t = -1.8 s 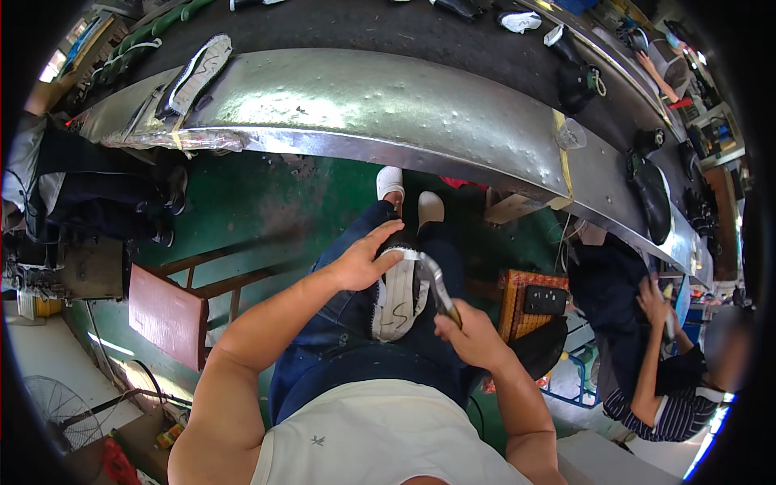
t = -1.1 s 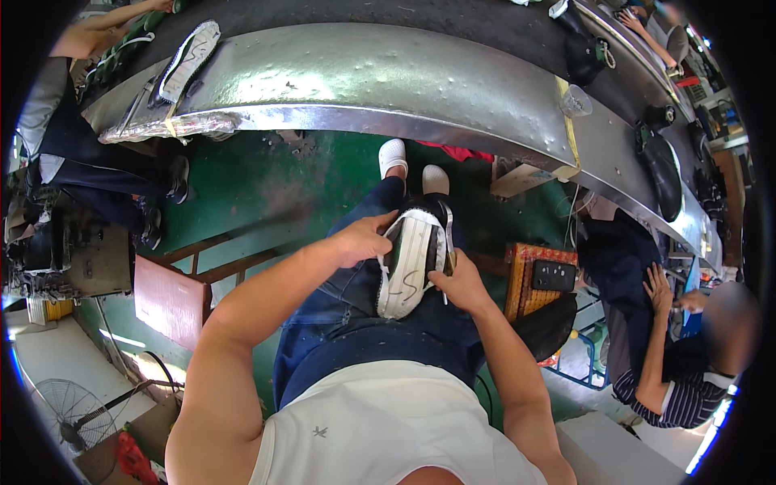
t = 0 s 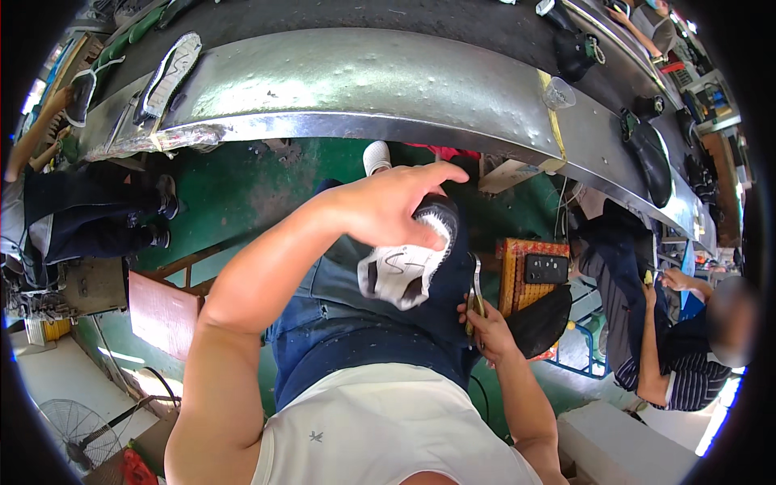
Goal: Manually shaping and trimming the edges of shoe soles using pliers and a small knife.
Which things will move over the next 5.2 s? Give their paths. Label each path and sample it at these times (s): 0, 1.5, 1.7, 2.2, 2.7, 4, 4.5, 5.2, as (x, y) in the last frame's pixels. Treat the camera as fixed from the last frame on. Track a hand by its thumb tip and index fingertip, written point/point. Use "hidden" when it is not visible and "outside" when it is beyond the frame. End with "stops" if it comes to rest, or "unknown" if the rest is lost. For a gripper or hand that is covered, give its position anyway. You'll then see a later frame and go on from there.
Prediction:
black shoe with white insole on a green last: (410, 255) (420, 280) (416, 278) (421, 266) stops
metal lasting pliers: (474, 295) (450, 274) (453, 263) (436, 273) (436, 271) (429, 283) (447, 261) (445, 233)
left hand: (432, 240)/(461, 178) (405, 264)/(405, 253) (403, 260)/(404, 253) (407, 253)/(402, 259) (402, 258)/(399, 261) (410, 259)/(401, 230) (415, 261)/(402, 224) (417, 266)/(431, 242)
right hand: (466, 312)/(463, 299) (444, 296)/(437, 294) (453, 291)/(448, 286) (435, 301)/(435, 295) (436, 298)/(435, 299) (423, 303)/(431, 300) (439, 280)/(442, 288) (448, 245)/(452, 264)

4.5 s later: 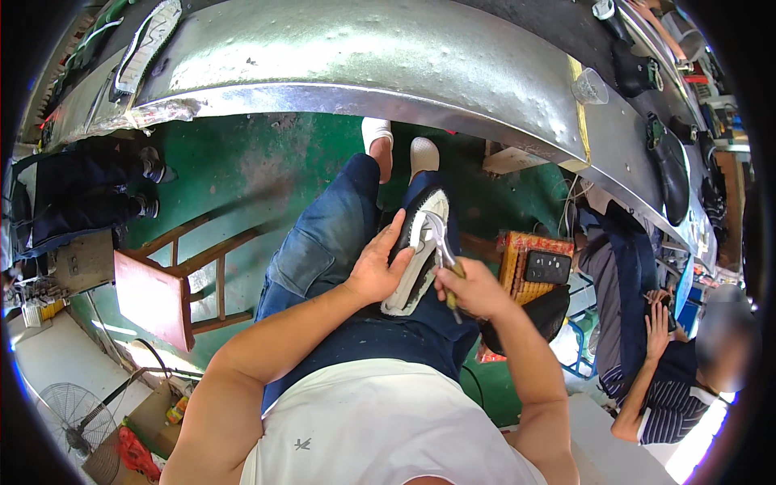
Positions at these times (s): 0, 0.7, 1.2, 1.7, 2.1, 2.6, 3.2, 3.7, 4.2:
black shoe with white insole on a green last: (416, 251) (417, 258) (416, 257) (415, 253) (389, 259) (404, 256) (403, 260) (398, 242) (402, 240)
metal lasting pliers: (445, 256) (447, 226) (428, 258) (436, 277) (473, 288) (478, 280) (425, 285) (417, 285) (429, 251)
left hand: (411, 254)/(399, 211) (412, 259)/(430, 234) (409, 270)/(392, 218) (407, 268)/(391, 215) (298, 202)/(382, 192) (400, 292)/(376, 242) (394, 299)/(368, 237) (370, 243)/(368, 225) (390, 261)/(385, 225)
right hand: (435, 276)/(438, 284) (448, 241)/(450, 260) (431, 278)/(440, 271) (438, 299)/(445, 299) (466, 300)/(453, 299) (456, 310)/(452, 298) (449, 312)/(450, 292) (430, 312)/(431, 290) (437, 268)/(442, 253)

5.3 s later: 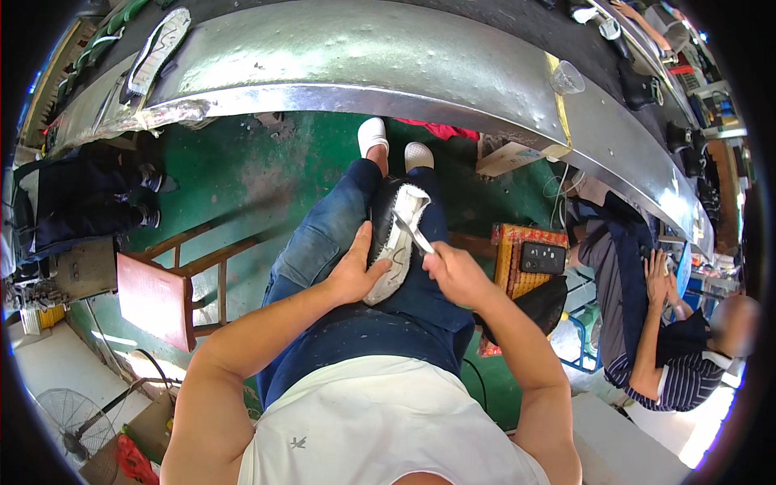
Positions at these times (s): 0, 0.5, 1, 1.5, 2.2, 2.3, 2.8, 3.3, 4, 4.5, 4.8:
black shoe with white insole on a green last: (395, 240) (395, 239) (424, 243) (441, 109) outside outside outside stops
metal lasting pliers: (420, 240) (419, 261) (445, 290) (514, 103) (486, 80) (487, 81) (486, 103) (476, 82) (466, 219) (437, 234) (435, 222)
black shoe with white insole on a last: hidden hidden outside outside outside outside outside outside (376, 270) (396, 273) (403, 270)
left hand: (386, 264)/(363, 225) (386, 262)/(365, 221) (379, 292)/(396, 239) (459, 236)/(416, 85) (456, 2)/outside (429, 2)/outside outside outside (351, 289)/(353, 239) (400, 277)/(405, 239) (406, 267)/(408, 248)
right hand: (425, 256)/(430, 259) (431, 271)/(435, 282) (433, 240)/(416, 250) (469, 129)/(476, 119) (492, 99)/(511, 81) (495, 100)/(513, 82) (495, 121)/(510, 92) (485, 101)/(501, 80) (442, 246)/(440, 234) (427, 266)/(445, 237) (426, 264)/(440, 235)

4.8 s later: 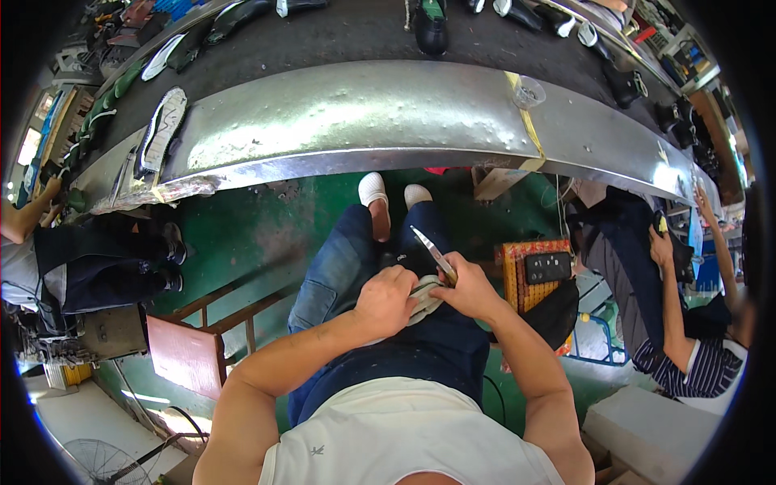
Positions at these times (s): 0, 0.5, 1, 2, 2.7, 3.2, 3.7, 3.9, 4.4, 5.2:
metal lasting pliers: (435, 256) (452, 263) (474, 273) (362, 267) (374, 274) (378, 248) (402, 274) (428, 287) (427, 301) (417, 297)
black shoe with white insole on a last: (412, 303) (392, 318) (391, 310) (334, 290) (344, 290) (343, 282) (369, 286) (391, 288) (408, 284) (408, 278)
left hand: (415, 300)/(414, 283) (430, 302)/(432, 292) (433, 288)/(427, 261) (322, 258)/(317, 233) (335, 257)/(329, 230) (324, 265)/(316, 245) (346, 310)/(340, 278) (368, 301)/(376, 266) (400, 311)/(378, 270) (409, 315)/(375, 271)
right hand: (433, 295)/(442, 267) (437, 298)/(452, 279) (455, 296)/(459, 286) (369, 294)/(372, 287) (393, 300)/(397, 289) (362, 293)/(378, 276) (387, 298)/(395, 285) (409, 302)/(410, 287) (449, 318)/(440, 294) (443, 309)/(437, 292)

